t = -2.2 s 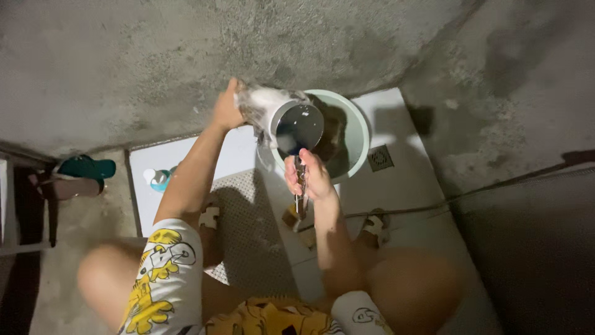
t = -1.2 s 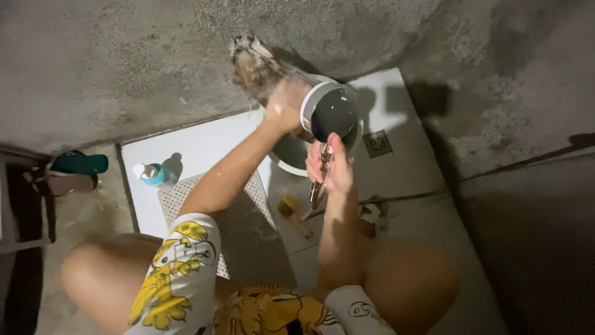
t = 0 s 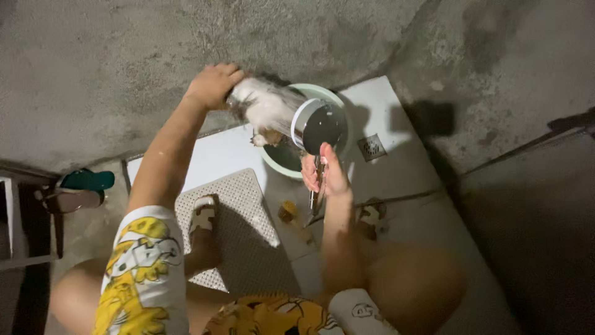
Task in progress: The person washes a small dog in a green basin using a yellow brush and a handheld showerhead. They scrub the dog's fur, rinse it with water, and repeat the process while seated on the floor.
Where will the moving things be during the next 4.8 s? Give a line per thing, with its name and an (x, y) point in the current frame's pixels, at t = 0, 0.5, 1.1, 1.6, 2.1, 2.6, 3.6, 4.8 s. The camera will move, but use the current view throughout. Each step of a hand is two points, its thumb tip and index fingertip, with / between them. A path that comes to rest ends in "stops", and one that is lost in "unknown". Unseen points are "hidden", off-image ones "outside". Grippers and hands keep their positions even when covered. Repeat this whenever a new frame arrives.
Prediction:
chrome handheld showerhead: (320, 130) (314, 130) (326, 134) (359, 138) (372, 153) (365, 156) (369, 154) (352, 139)
small brown and white dog: (267, 106) (268, 110) (258, 104) (254, 101) (234, 115) (237, 117) (236, 119) (237, 130)
left hand: (234, 108)/(245, 76) (239, 78)/(233, 70) (283, 120)/(278, 94) (309, 122)/(302, 98) (295, 139)/(315, 133) (285, 147)/(307, 126) (297, 134)/(309, 119) (260, 125)/(229, 117)
right hand: (332, 144)/(315, 172) (328, 145)/(313, 173) (341, 148)/(326, 177) (372, 148)/(360, 178) (388, 161)/(370, 192) (384, 162)/(364, 187) (384, 162)/(373, 183) (370, 155)/(350, 179)

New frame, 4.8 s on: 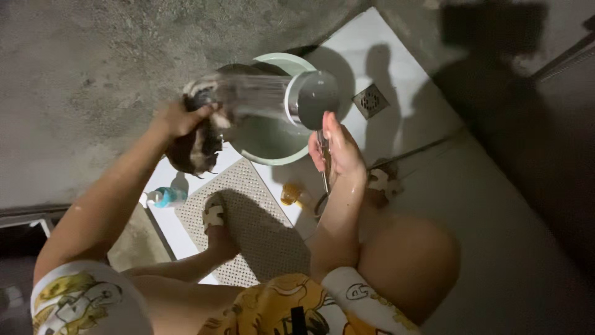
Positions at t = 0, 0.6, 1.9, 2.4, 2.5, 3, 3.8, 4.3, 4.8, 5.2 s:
chrome handheld showerhead: (312, 103) (343, 101) (315, 98) (218, 101) (224, 104) (227, 96) (239, 100) (223, 106) (230, 107) (234, 104)
small brown and white dog: (209, 114) (232, 130) (261, 95) (234, 95) (238, 96) (209, 94) (224, 97) (222, 100) (230, 100) (234, 97)
left hand: (217, 109)/(188, 106) (269, 118)/(261, 87) (241, 125)/(222, 87) (203, 91)/(199, 88) (210, 96)/(202, 91) (266, 123)/(264, 98) (195, 130)/(181, 88) (193, 109)/(174, 95) (204, 105)/(195, 91) (209, 86)/(200, 77)
right hand: (337, 117)/(322, 150) (365, 108)/(337, 134) (336, 102)/(323, 141) (241, 97)/(251, 127) (242, 99)/(256, 134) (248, 89)/(257, 118) (261, 91)/(267, 118) (244, 101)/(253, 127) (250, 102)/(260, 131) (254, 99)/(262, 126)

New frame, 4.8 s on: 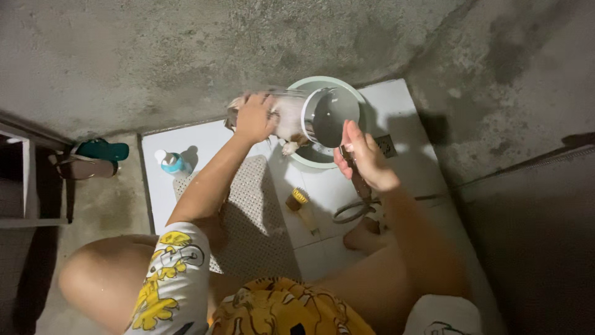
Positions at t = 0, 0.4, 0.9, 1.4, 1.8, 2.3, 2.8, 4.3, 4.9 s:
chrome handheld showerhead: (331, 121) (334, 120) (339, 120) (350, 115) (354, 111) (361, 107) (373, 113) (357, 128) (349, 112)
small brown and white dog: (283, 118) (285, 117) (278, 108) (281, 105) (285, 107) (296, 113) (296, 97) (278, 88) (290, 92)
left hand: (272, 113)/(271, 99) (282, 100)/(278, 90) (314, 141)/(322, 125) (245, 99)/(248, 65) (250, 92)/(245, 72) (280, 99)/(273, 81) (320, 107)/(316, 88) (308, 117)/(311, 99) (293, 152)/(295, 140)
right hand: (354, 122)/(345, 149) (357, 121)/(347, 145) (361, 120)/(354, 145) (376, 118)/(363, 144) (379, 114)/(358, 148) (389, 112)/(366, 138) (398, 118)/(370, 153) (379, 143)/(361, 166) (367, 124)/(348, 143)

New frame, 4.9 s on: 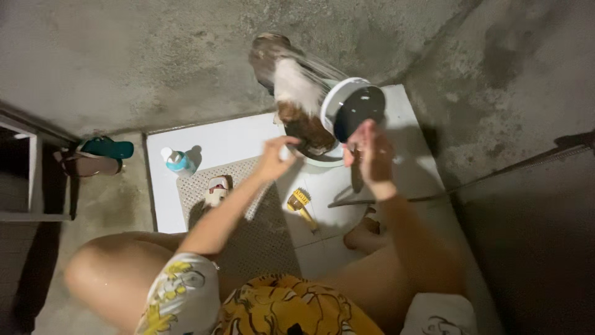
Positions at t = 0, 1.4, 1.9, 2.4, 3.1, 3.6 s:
chrome handheld showerhead: (354, 114) (309, 103) (297, 99) (329, 114) (337, 108) (343, 102)
small brown and white dog: (293, 93) (276, 69) (263, 80) (274, 95) (285, 101) (294, 104)
left hand: (296, 152)/(298, 141) (301, 146)/(290, 136) (298, 145)/(293, 136) (281, 127)/(275, 123) (250, 101)/(251, 67) (288, 70)/(278, 52)
right hand: (372, 125)/(352, 144) (316, 65)/(300, 56) (313, 146)/(306, 145) (327, 156)/(318, 167) (346, 156)/(330, 171) (347, 151)/(332, 165)

